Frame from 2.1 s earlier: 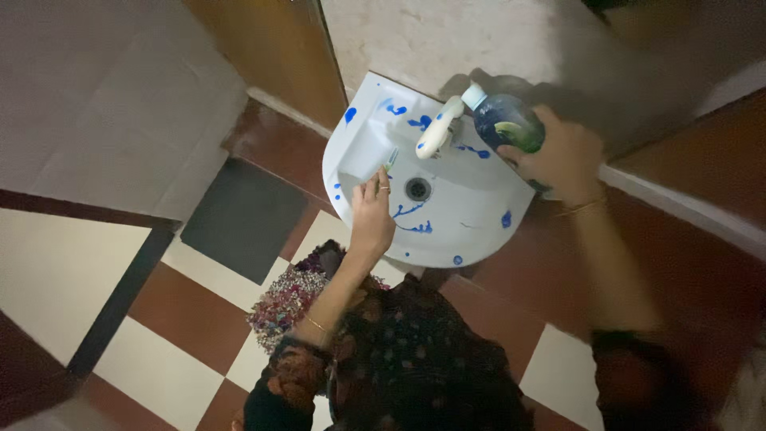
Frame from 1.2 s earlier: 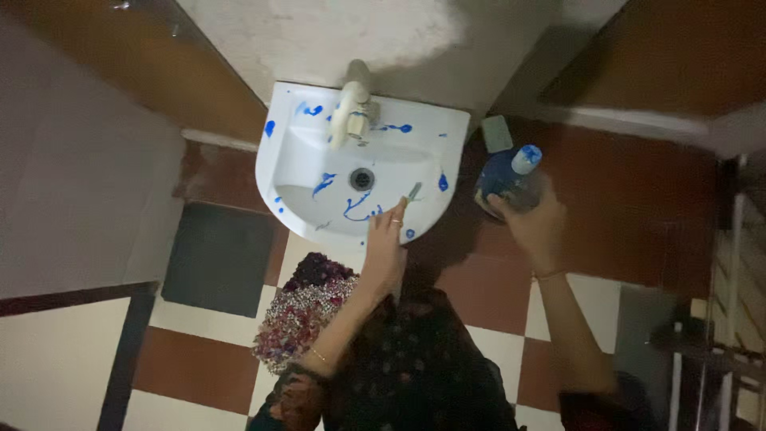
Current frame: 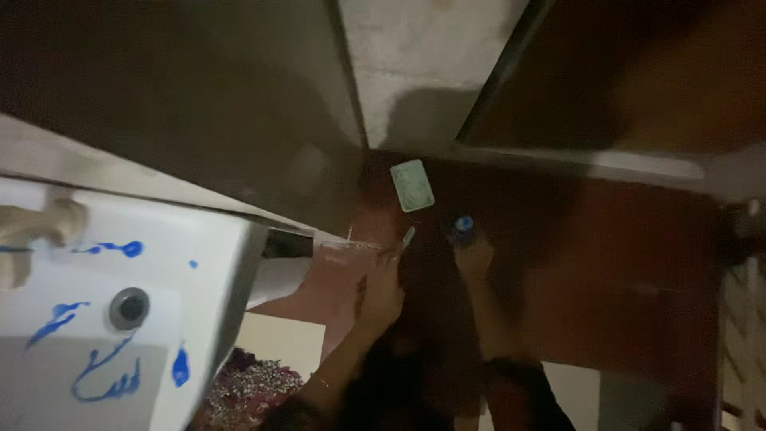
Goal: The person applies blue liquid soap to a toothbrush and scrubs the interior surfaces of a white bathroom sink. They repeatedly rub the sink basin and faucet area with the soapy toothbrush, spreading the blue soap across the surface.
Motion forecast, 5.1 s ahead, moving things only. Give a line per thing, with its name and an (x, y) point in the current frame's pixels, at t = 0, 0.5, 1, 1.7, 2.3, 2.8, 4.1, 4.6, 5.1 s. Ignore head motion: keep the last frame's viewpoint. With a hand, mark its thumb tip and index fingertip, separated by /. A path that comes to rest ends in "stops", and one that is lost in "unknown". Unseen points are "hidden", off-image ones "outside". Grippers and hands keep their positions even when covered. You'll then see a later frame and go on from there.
blue liquid soap bottle: (461, 230) (388, 231) stops
green toothbrush: (403, 244) (444, 246) (367, 231) (342, 198) (315, 195) (266, 207) (200, 269) (203, 268) (296, 217)
left hand: (393, 286)/(398, 247) (435, 266)/(445, 258) (364, 255)/(363, 238) (247, 264)/(243, 243) (220, 201)/(222, 201) (219, 200)/(211, 194) (222, 197)/(238, 190) (223, 195)/(231, 190) (236, 244)/(212, 220)
right hand: (454, 232)/(465, 232) (470, 256)/(455, 259) (385, 265)/(385, 266) (354, 219)/(359, 227) (327, 212)/(337, 226) (284, 230)/(283, 253) (227, 277)/(223, 295) (226, 274)/(228, 293) (315, 248)/(323, 245)

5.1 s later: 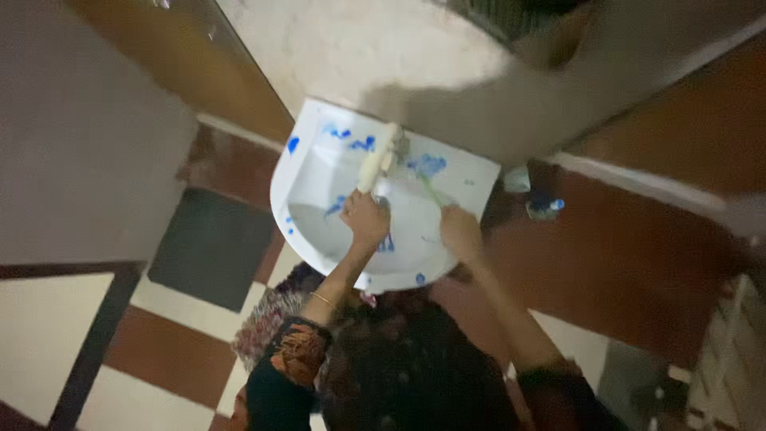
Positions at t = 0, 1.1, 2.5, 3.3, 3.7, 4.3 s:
green toothbrush: (432, 192) (433, 194) (436, 182) (432, 183) (433, 180) (457, 183)
left hand: (385, 207)/(365, 185) (389, 228)/(393, 191) (387, 227)/(391, 187) (388, 230)/(393, 190) (391, 232)/(396, 192) (393, 235)/(398, 191)
right hand: (447, 218)/(451, 217) (448, 197)/(451, 199) (445, 201)/(448, 205) (443, 203)/(447, 204) (450, 204)/(454, 202) (469, 210)/(473, 209)

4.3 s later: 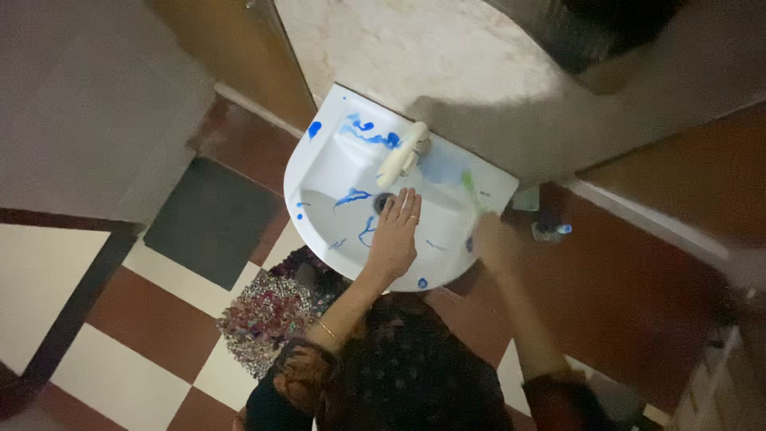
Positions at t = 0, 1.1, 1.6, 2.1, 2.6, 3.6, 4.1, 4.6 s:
green toothbrush: (473, 194) (467, 177) (451, 195) (438, 183) (437, 176) (432, 181) (412, 183) (440, 186)
right hand: (481, 222)/(485, 222) (474, 208)/(478, 208) (462, 222)/(465, 221) (452, 203)/(454, 201) (454, 201)/(456, 199) (439, 203)/(440, 200) (418, 190)/(413, 203) (451, 207)/(451, 217)

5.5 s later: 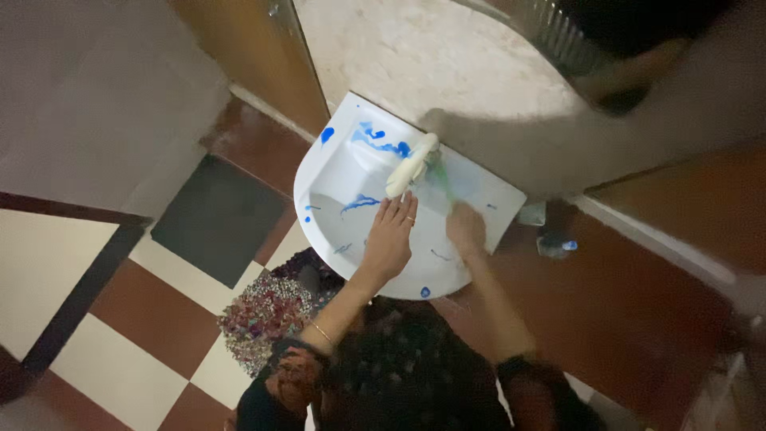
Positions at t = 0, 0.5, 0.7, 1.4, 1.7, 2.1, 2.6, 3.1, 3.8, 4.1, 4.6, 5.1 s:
green toothbrush: (445, 186) (484, 190) (460, 174) (488, 215) (493, 217) (492, 219) (502, 209) (491, 211) (493, 210) (479, 206) (469, 219) (472, 199)
left hand: (401, 234)/(413, 197) (404, 237)/(421, 198) (409, 238)/(426, 199) (416, 238)/(431, 203) (413, 238)/(433, 203) (414, 238)/(435, 204) (415, 239)/(436, 202) (412, 242)/(432, 205) stops
right hand: (455, 211)/(456, 213) (499, 209)/(501, 213) (480, 195)/(481, 199) (516, 230)/(517, 232) (520, 227)/(521, 229) (522, 231)/(527, 239) (522, 218)/(531, 229) (512, 220)/(515, 227) (501, 227)/(509, 231) (484, 226)/(492, 229) (484, 236)/(490, 238) (484, 220)/(487, 222)

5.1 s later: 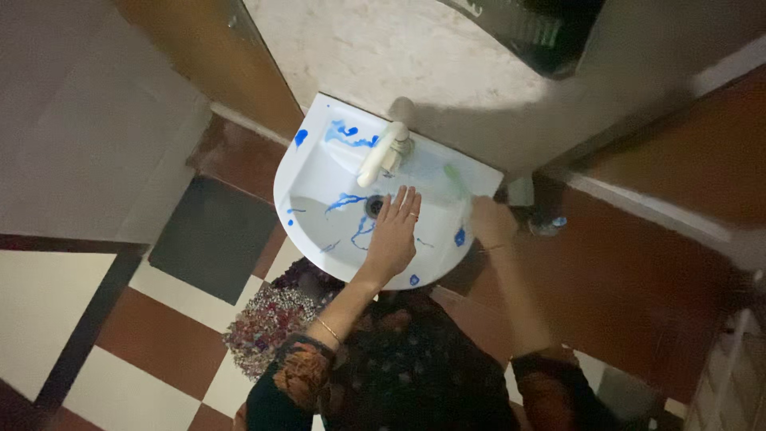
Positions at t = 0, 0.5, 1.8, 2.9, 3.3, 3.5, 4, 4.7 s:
green toothbrush: (461, 186) (470, 197) (466, 190) (451, 203) (454, 207) (435, 214) (430, 194) (432, 207)
left hand: (405, 233)/(416, 193) (409, 227)/(414, 188) (406, 228)/(416, 190) (387, 219)/(411, 191) (383, 215)/(410, 189) (385, 213)/(411, 189) (388, 210)/(412, 186) (388, 206)/(414, 182)
right hand: (475, 205)/(479, 207) (470, 213)/(469, 213) (468, 217)/(468, 221) (438, 236)/(445, 232) (437, 237)/(442, 236) (423, 239)/(432, 231) (421, 223)/(428, 219) (415, 234)/(423, 229)

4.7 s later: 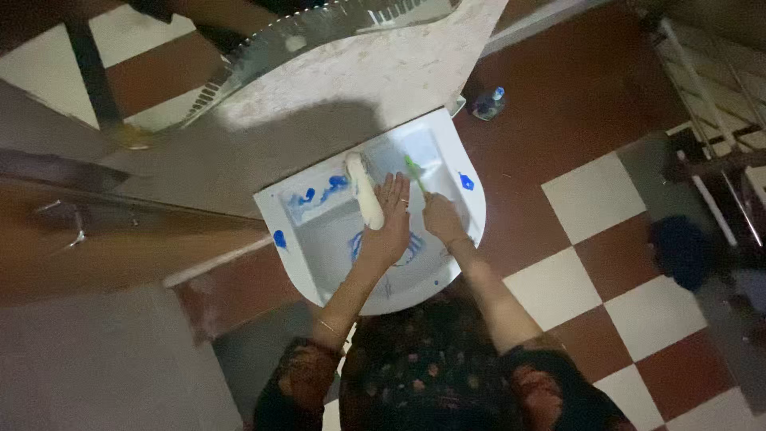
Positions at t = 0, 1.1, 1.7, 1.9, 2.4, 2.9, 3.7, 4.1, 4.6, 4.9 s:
green toothbrush: (418, 178) (409, 178) (400, 177) (422, 184) (389, 186) (384, 166) (393, 162) (392, 171) (419, 158) (384, 173)
left hand: (403, 215)/(404, 179) (374, 206)/(376, 172) (369, 208)/(371, 172) (368, 216)/(368, 175) (370, 220)/(365, 179) (362, 222)/(360, 186) (365, 218)/(365, 177) stops
right hand: (427, 210)/(427, 200) (415, 209)/(417, 208) (413, 200)/(417, 206) (423, 215)/(431, 213) (403, 208)/(404, 194) (403, 194)/(397, 182) (407, 189)/(404, 180) (406, 196)/(405, 188) (420, 184)/(419, 180) (405, 199)/(401, 188)

